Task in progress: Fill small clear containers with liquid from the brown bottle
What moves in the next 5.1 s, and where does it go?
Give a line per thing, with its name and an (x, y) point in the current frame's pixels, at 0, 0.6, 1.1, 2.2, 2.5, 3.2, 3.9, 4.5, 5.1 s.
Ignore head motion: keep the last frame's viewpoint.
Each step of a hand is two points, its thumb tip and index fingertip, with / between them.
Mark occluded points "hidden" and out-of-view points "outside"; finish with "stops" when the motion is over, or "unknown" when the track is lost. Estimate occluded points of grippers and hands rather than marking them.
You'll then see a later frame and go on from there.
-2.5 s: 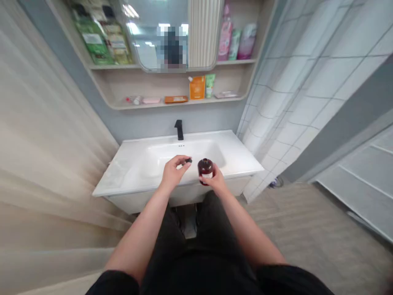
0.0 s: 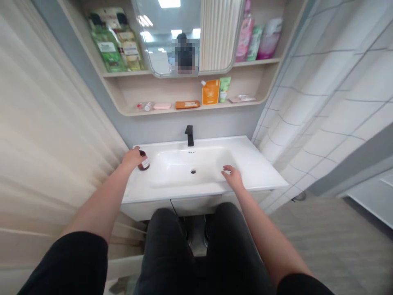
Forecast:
small black bottle cap: (142, 152) (132, 153) stops
small clear container: hidden hidden (119, 183) (193, 175) stops
white pump top with tube: hidden hidden (111, 185) (189, 175) stops
left hand: (146, 157)/(139, 151) (125, 157)/(117, 150) (126, 188)/(106, 183) (195, 182)/(194, 171) (196, 183)/(194, 170) (194, 179)/(191, 171) (195, 181)/(192, 168) stops
right hand: (223, 171)/(222, 168) (222, 173)/(222, 169) (224, 173)/(222, 170) (193, 182)/(194, 171) stops

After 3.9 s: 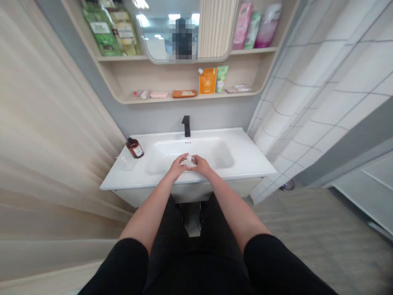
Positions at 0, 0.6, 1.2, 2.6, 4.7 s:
small clear container: (190, 163) (189, 163) (190, 163) (191, 161) (246, 158)
white pump top with tube: (185, 162) (184, 163) (185, 163) (124, 179) hidden
left hand: (191, 168)/(188, 156) (191, 168)/(187, 157) (191, 168)/(186, 157) (129, 179)/(126, 177) unknown
right hand: (187, 169)/(190, 161) (187, 170)/(190, 161) (187, 170)/(190, 161) (188, 167)/(192, 157) (203, 161)/(204, 162)

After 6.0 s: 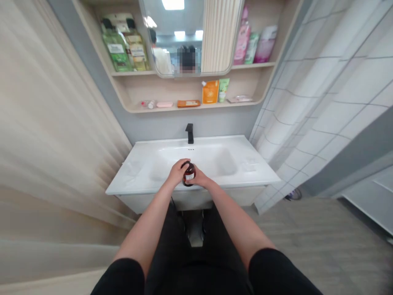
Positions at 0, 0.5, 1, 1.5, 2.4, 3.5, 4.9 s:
brown bottle with white label: (189, 175) (191, 173) (191, 173) (192, 174) (191, 173) (186, 170) (175, 165)
small black bottle cap: (188, 166) (190, 165) (188, 164) (188, 164) (136, 184) stops
left hand: (187, 165)/(190, 162) (194, 165)/(192, 160) (192, 163)/(192, 158) (191, 164)/(192, 159) (139, 184)/(136, 184) (192, 176)/(186, 168) (181, 169)/(175, 163)
right hand: (185, 183)/(186, 167) (188, 180)/(188, 167) (188, 181)/(187, 167) (188, 181)/(187, 168) (188, 181)/(188, 168) (185, 184)/(187, 162) (231, 162)/(242, 155)

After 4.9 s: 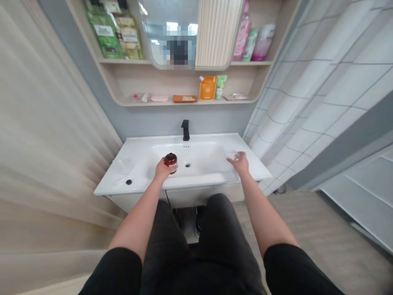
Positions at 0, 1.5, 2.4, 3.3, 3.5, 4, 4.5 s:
small clear container: (238, 158) (190, 166) stops
right hand: (227, 159)/(237, 152) (187, 173)/(188, 160) stops

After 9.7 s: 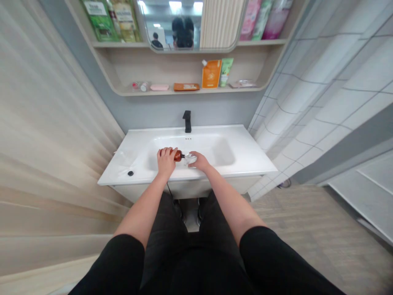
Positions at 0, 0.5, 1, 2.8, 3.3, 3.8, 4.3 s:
brown bottle with white label: (173, 155) (173, 155) (173, 155) hidden (132, 143) stops
white pump top with tube: hidden hidden hidden hidden hidden (118, 173) (121, 164)

